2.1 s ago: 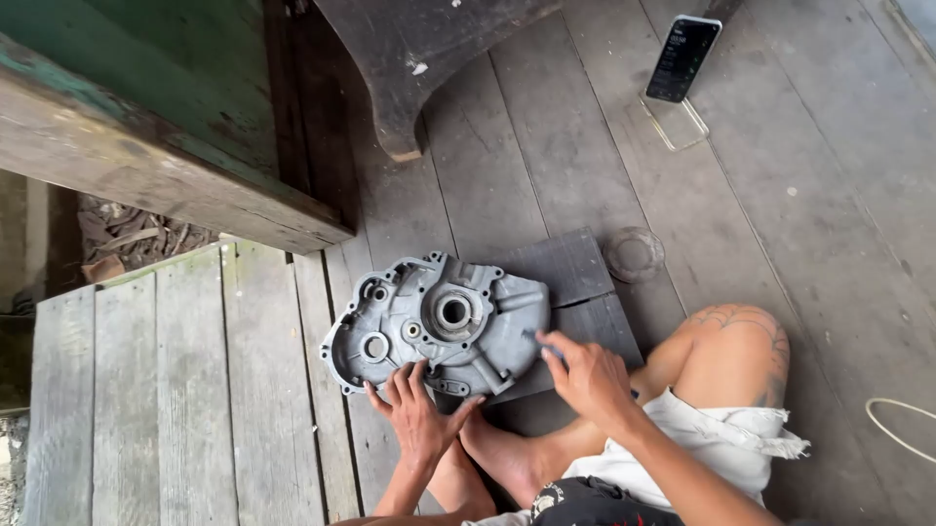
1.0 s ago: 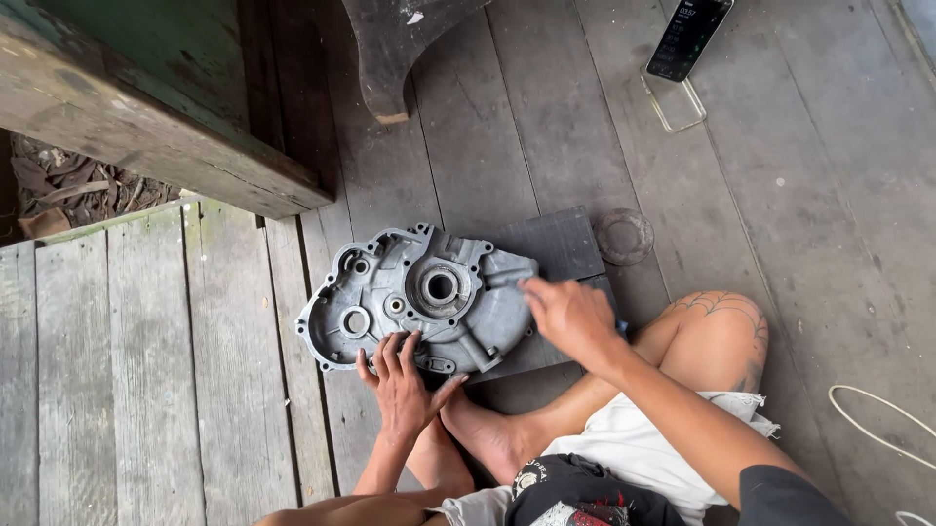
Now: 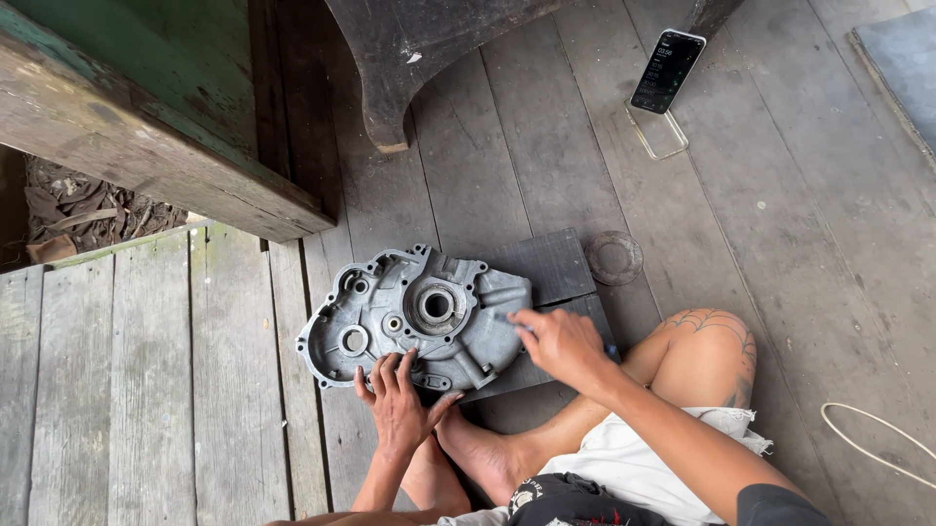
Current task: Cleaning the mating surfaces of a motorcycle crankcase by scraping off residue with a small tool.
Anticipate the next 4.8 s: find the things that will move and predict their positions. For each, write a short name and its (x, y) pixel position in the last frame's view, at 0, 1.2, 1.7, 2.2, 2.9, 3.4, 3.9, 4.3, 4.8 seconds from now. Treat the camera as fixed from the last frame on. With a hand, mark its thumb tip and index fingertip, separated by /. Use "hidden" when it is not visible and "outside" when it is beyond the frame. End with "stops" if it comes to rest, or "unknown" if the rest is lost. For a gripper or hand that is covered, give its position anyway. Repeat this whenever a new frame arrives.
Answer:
small blue-handled brush: (525, 326) (528, 347) (530, 345) (535, 340) (548, 343) (844, 432) (532, 341) (530, 341) (525, 347)
right hand: (525, 329)/(515, 320) (519, 348)/(511, 342) (520, 351)/(515, 342) (525, 343)/(519, 333) (538, 345)/(531, 335) (776, 465)/outside (531, 344)/(524, 332) (526, 345)/(520, 335) (523, 352)/(515, 342)

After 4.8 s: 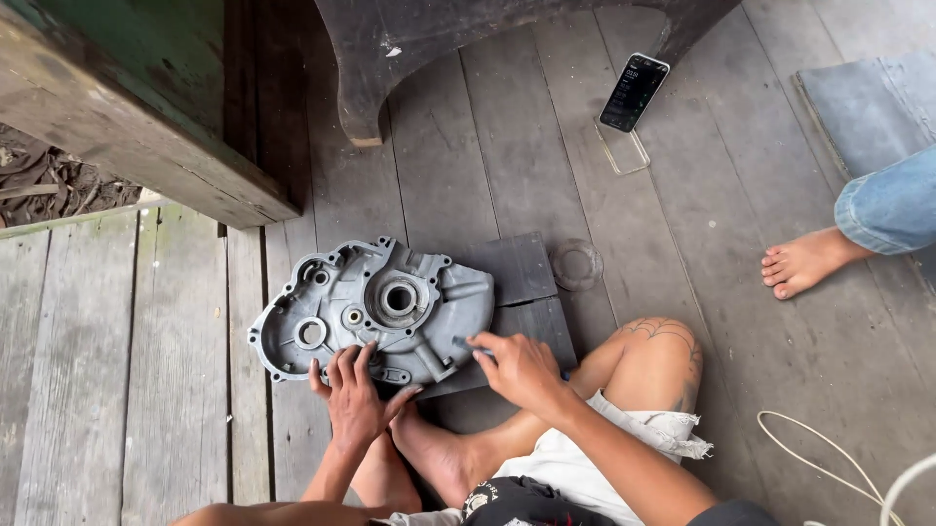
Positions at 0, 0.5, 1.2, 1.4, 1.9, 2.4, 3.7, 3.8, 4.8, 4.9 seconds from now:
small blue-handled brush: (484, 351) (494, 339) (497, 331) (497, 332) (498, 335) (496, 347) (494, 343) (493, 349) (508, 350) (500, 360)
right hand: (482, 355)/(475, 345) (492, 341)/(486, 331) (496, 334)/(489, 324) (495, 334)/(491, 324) (496, 338)/(486, 328) (492, 350)/(485, 341) (490, 348)/(486, 344) (488, 353)/(485, 349) (507, 351)/(503, 339) (500, 360)/(493, 347)

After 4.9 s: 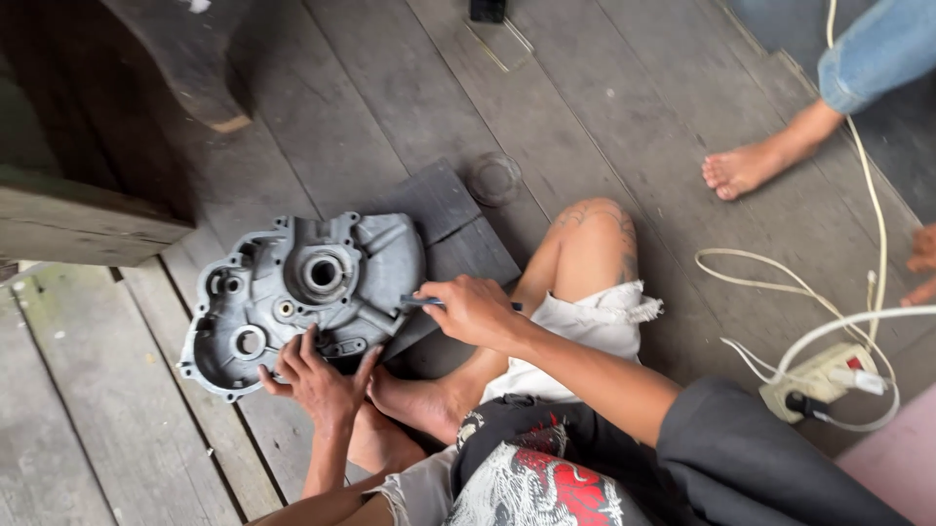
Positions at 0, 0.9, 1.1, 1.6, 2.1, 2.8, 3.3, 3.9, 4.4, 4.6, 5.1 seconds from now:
small blue-handled brush: (433, 302) (411, 286) (410, 294) (419, 289) (425, 275) (420, 279) (430, 288) (434, 286) (431, 305) (449, 285) (632, 355)
right hand: (433, 302)/(422, 293) (408, 290)/(400, 282) (408, 297)/(400, 290) (420, 292)/(409, 284) (422, 279)/(413, 270) (421, 283)/(412, 276) (424, 296)/(420, 291) (429, 295)/(424, 288) (429, 309)/(421, 303) (434, 293)/(425, 277) outside/(822, 462)

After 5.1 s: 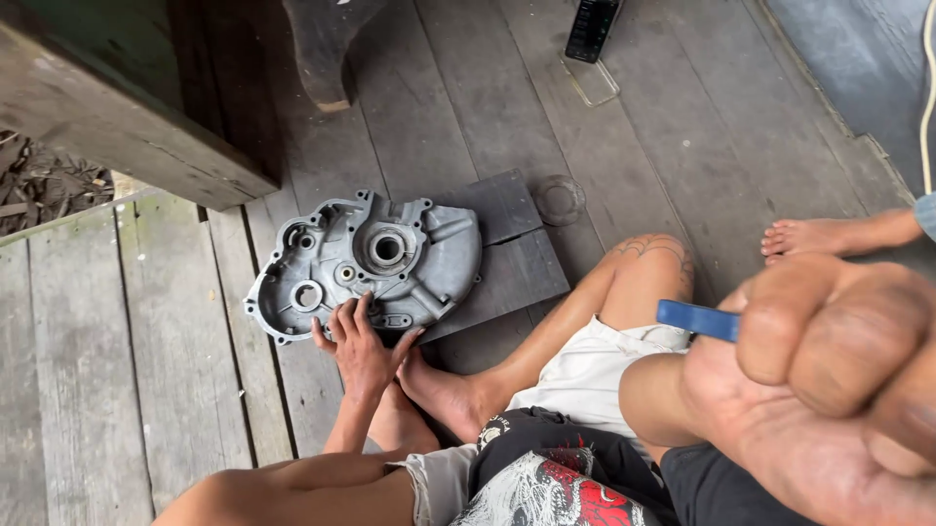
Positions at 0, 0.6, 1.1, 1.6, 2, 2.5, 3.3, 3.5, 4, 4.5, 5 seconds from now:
small blue-handled brush: (724, 326) (475, 278) (491, 141) (463, 275) (469, 274) (471, 269) (472, 280) (472, 285) (462, 263) (482, 267) (484, 266)
right hand: (927, 477)/(895, 452) (467, 283)/(454, 267) (479, 160)/(482, 155) (461, 285)/(456, 279) (464, 281)/(460, 273) (469, 277)/(464, 269) (469, 288)/(466, 279) (471, 290)/(466, 284) (460, 269)/(453, 263) (480, 274)/(477, 266) (477, 273)/(474, 267)

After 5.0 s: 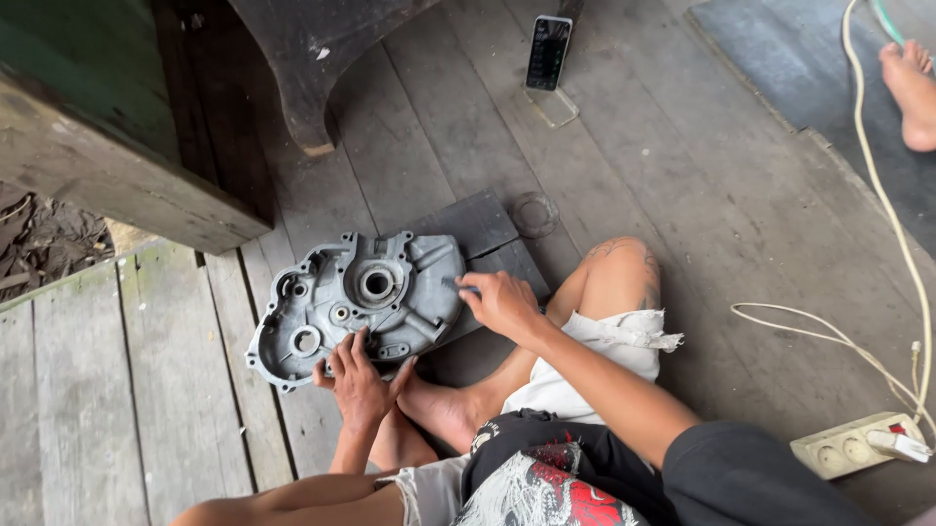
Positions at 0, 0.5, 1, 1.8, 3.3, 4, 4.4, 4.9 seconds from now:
small blue-handled brush: (472, 289) (475, 286) (468, 286) (469, 288) (472, 282) (465, 308) (476, 292) (470, 288)

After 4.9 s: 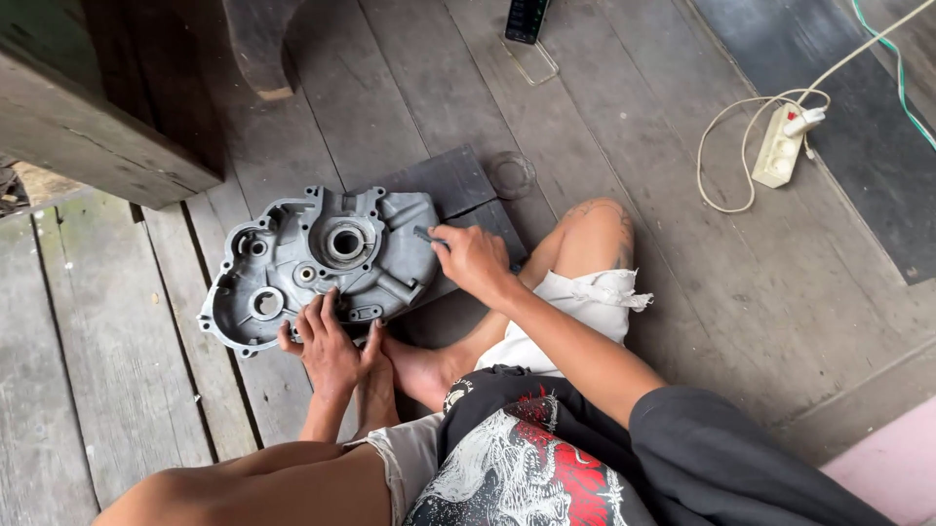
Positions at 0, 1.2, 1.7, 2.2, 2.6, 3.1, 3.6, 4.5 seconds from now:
small blue-handled brush: (442, 243) (443, 243) (436, 252) (433, 259) (432, 257) (428, 244) (426, 242) (426, 266)
right hand: (438, 249)/(436, 243) (444, 246)/(438, 241) (434, 257)/(429, 251) (431, 264)/(426, 258) (428, 264)/(423, 258) (426, 249)/(418, 244) (425, 248)/(419, 241) (428, 274)/(419, 266)

